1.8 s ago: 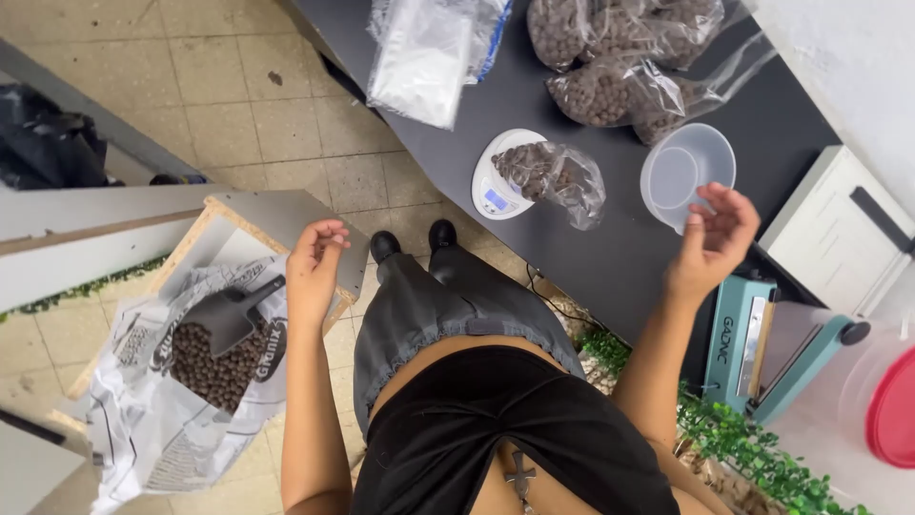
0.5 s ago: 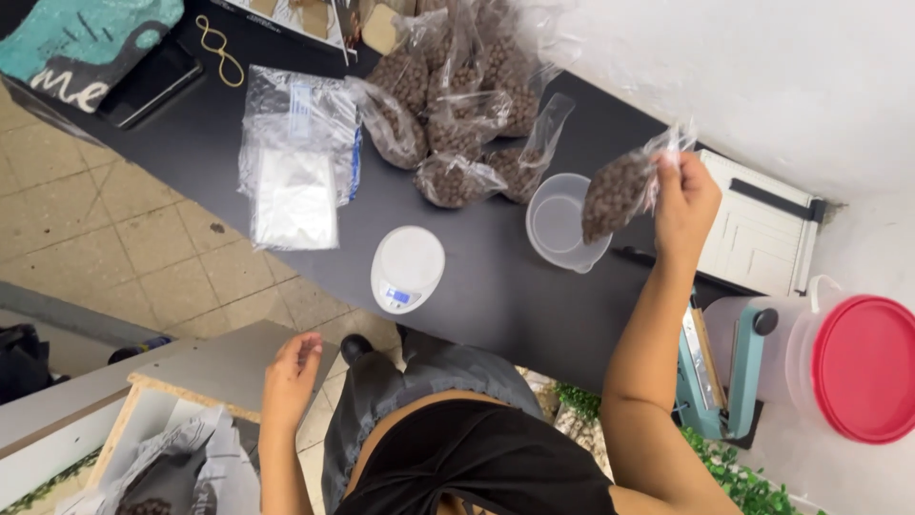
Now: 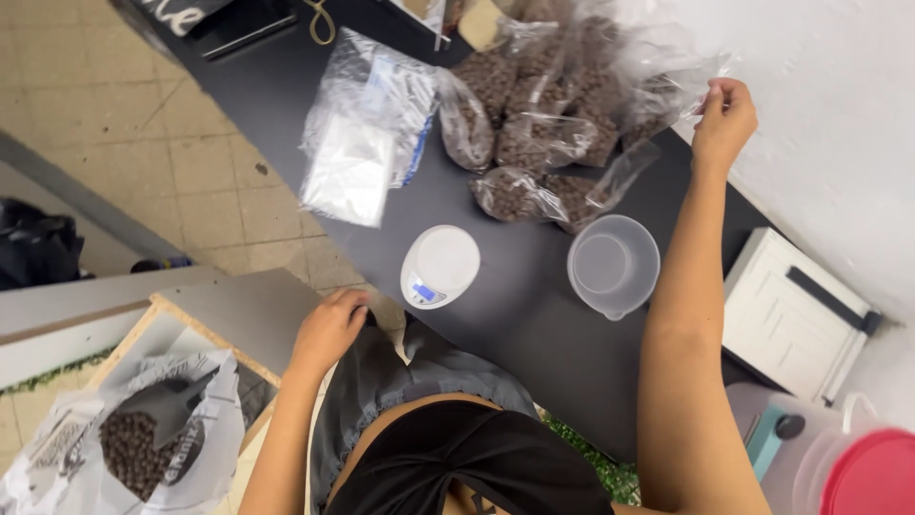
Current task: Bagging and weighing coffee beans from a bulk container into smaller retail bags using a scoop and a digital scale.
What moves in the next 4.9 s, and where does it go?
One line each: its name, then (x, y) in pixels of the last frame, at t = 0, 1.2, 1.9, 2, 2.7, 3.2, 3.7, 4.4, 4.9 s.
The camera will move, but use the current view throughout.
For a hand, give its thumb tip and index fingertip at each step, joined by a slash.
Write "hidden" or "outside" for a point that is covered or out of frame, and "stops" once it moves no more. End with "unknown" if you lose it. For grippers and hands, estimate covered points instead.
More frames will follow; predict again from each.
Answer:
clear bag of brown beans: (658, 100) (604, 68) (604, 68) (604, 68) (604, 68) (604, 68) hidden hidden hidden
small clear plastic bag: hidden hidden (347, 188) (346, 177) (353, 175) (376, 317) (322, 393) outside (110, 508)
stack of empty clear plastic bags: (349, 169) (355, 185) (360, 209) (366, 211) (347, 153) stops
left hand: (361, 309)/(367, 300) (336, 242)/(336, 236) (325, 233)/(327, 238) (324, 232)/(328, 238) (303, 199)/(288, 187) (187, 339)/(293, 297) (246, 423)/(248, 411) outside outside
right hand: (719, 90)/(709, 83) (359, 122)/(353, 122) (375, 146)/(374, 150) (368, 131)/(368, 134) (384, 112)/(397, 143) (356, 261)/(359, 267) (325, 346)/(330, 343) outside/(104, 493) (106, 465)/(97, 464)

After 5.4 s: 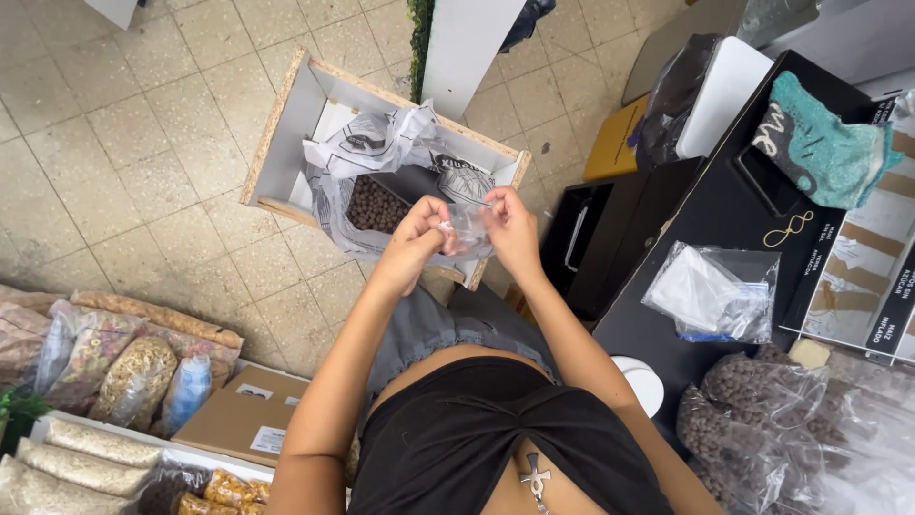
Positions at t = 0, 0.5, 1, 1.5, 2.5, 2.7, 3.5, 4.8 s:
small clear plastic bag: (466, 233) (467, 232) (478, 219) (444, 219) (364, 212) (355, 196) (365, 212) hidden
black plastic scoop: (412, 185) (412, 185) (412, 185) (419, 185) (434, 185) (413, 182) (428, 201) (455, 195)
left hand: (446, 234)/(447, 219) (440, 220)/(440, 202) (449, 232)/(462, 206) (409, 209)/(416, 176) (337, 226)/(336, 199) (330, 214)/(325, 184) (333, 215)/(338, 197) (396, 197)/(397, 198)
right hand: (482, 209)/(487, 200) (490, 235)/(490, 212) (497, 214)/(504, 202) (446, 280)/(435, 264) (428, 169)/(441, 169) (419, 184)/(423, 171) (447, 192)/(455, 202) (485, 191)/(497, 168)

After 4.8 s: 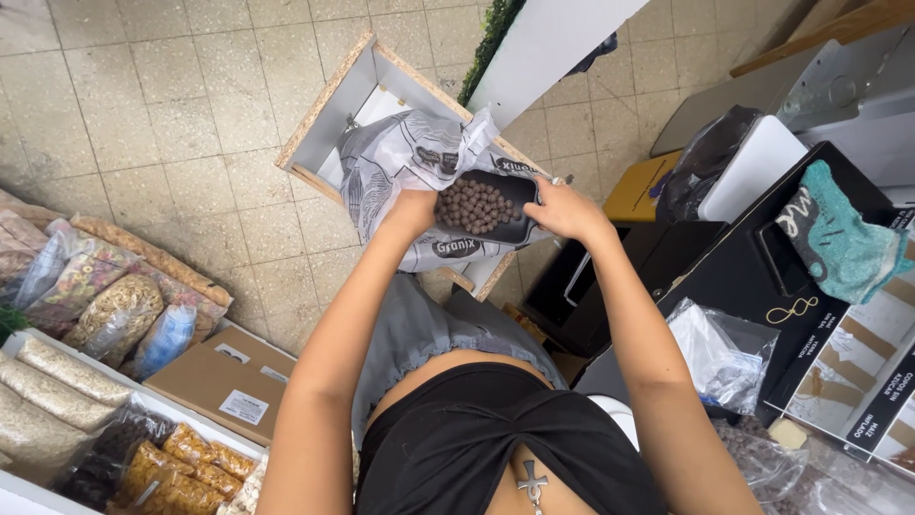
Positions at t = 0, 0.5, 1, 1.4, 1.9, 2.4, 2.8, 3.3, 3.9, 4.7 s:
black plastic scoop: (489, 206) (485, 212) (495, 211) (502, 209) (482, 195) (455, 187) (434, 212) (451, 202) (475, 206) (474, 211)
left hand: (428, 195)/(429, 196) (428, 200)/(430, 200) (418, 206)/(421, 205) (417, 209)/(420, 208) (415, 200)/(415, 183) (407, 176)/(412, 177) (409, 160)/(413, 166) (401, 157)/(404, 146) (417, 192)/(422, 180) (418, 219)/(428, 204)
right hand: (521, 208)/(534, 189) (517, 218)/(535, 192) (522, 218)/(541, 191) (534, 217)/(550, 192) (501, 196)/(515, 180) (456, 181)/(465, 179) (440, 202)/(439, 196) (473, 206)/(482, 194) (513, 204)/(512, 203) (504, 211)/(519, 201)

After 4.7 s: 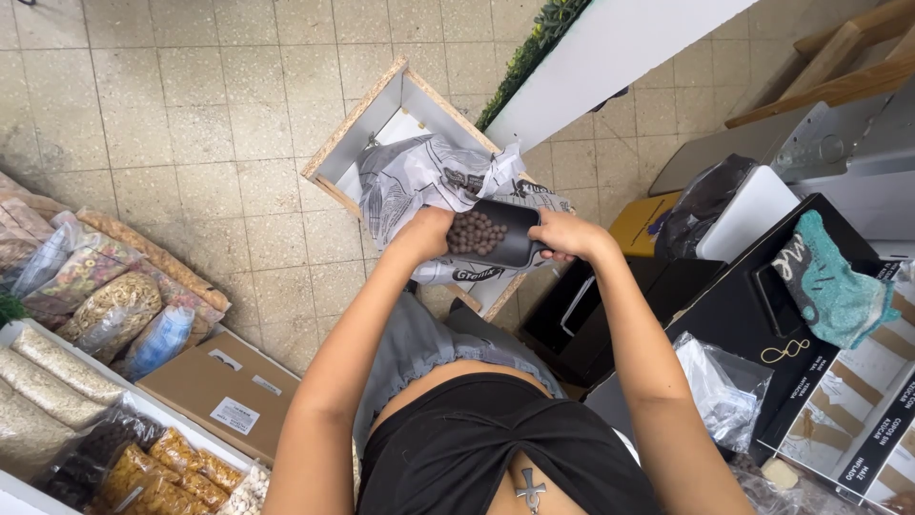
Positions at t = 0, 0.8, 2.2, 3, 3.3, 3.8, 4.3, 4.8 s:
small clear plastic bag: hidden (438, 224) (452, 190) hidden hidden (441, 215) (456, 210) (504, 237)
black plastic scoop: (495, 233) (485, 223) (477, 225) (490, 212) (481, 217) (501, 214) (474, 201) (450, 207)
left hand: (437, 237)/(448, 224) (431, 212)/(433, 200) (436, 178)/(434, 157) (428, 213)/(437, 196) (425, 219)/(437, 198) (426, 213)/(434, 196) (425, 214)/(443, 194) (503, 260)/(536, 250)
right hand: (524, 235)/(536, 227) (513, 218)/(526, 211) (488, 231)/(481, 218) (533, 217)/(525, 205) (517, 218)/(527, 215) (531, 214)/(550, 213) (468, 230)/(473, 194) (481, 281)/(520, 227)

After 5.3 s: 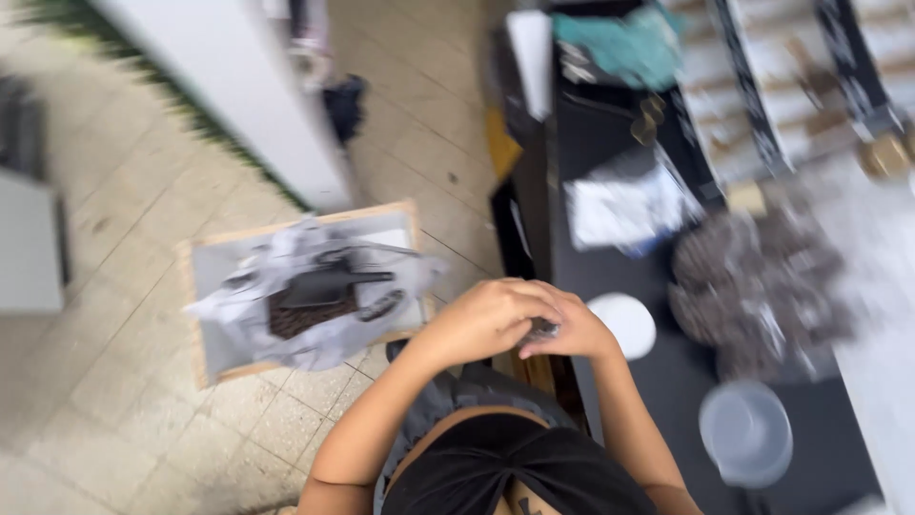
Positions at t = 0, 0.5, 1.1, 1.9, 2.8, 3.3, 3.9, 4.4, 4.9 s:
small clear plastic bag: (540, 326) (684, 349) (663, 331) (663, 337) (662, 332) (645, 320) (458, 277) (355, 284) (376, 296)
left hand: (526, 319)/(558, 322) (692, 325)/(716, 302) (628, 332)/(653, 306) (626, 324)/(649, 300) (613, 322)/(646, 290) (614, 326)/(633, 295) (465, 291)/(453, 252) (387, 314)/(381, 292) (372, 308)/(375, 299)
right hand: (520, 357)/(518, 296) (701, 348)/(678, 349) (676, 341)/(680, 316) (626, 353)/(685, 323) (633, 356)/(697, 324) (609, 335)/(647, 298) (464, 305)/(449, 254) (384, 297)/(369, 271) (367, 313)/(362, 290)

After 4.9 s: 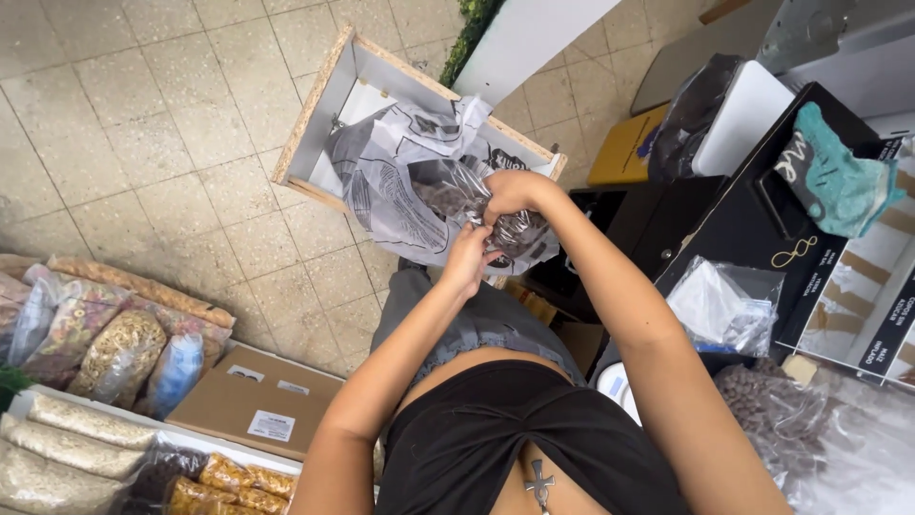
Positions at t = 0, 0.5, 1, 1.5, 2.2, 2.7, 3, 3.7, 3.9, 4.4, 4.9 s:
small clear plastic bag: (497, 219) (501, 226) (503, 229) (502, 230) (503, 230) (503, 230) (509, 228) (706, 304) (755, 370) (746, 461) (708, 439)
left hand: (489, 228)/(489, 220) (471, 216)/(478, 218) (483, 215)/(487, 218) (476, 217)/(482, 218) (485, 217)/(485, 215) (488, 214)/(489, 213) (496, 214)/(495, 213) (701, 278)/(718, 281) (761, 354)/(773, 360) (765, 443)/(763, 443) (726, 420)/(739, 413)
right hand: (486, 230)/(485, 203) (471, 219)/(478, 200) (460, 217)/(472, 206) (482, 225)/(474, 212) (471, 206)/(471, 206) (475, 200)/(482, 205) (490, 198)/(494, 207) (708, 304)/(671, 275) (761, 382)/(732, 344) (768, 493)/(739, 446) (694, 455)/(711, 445)

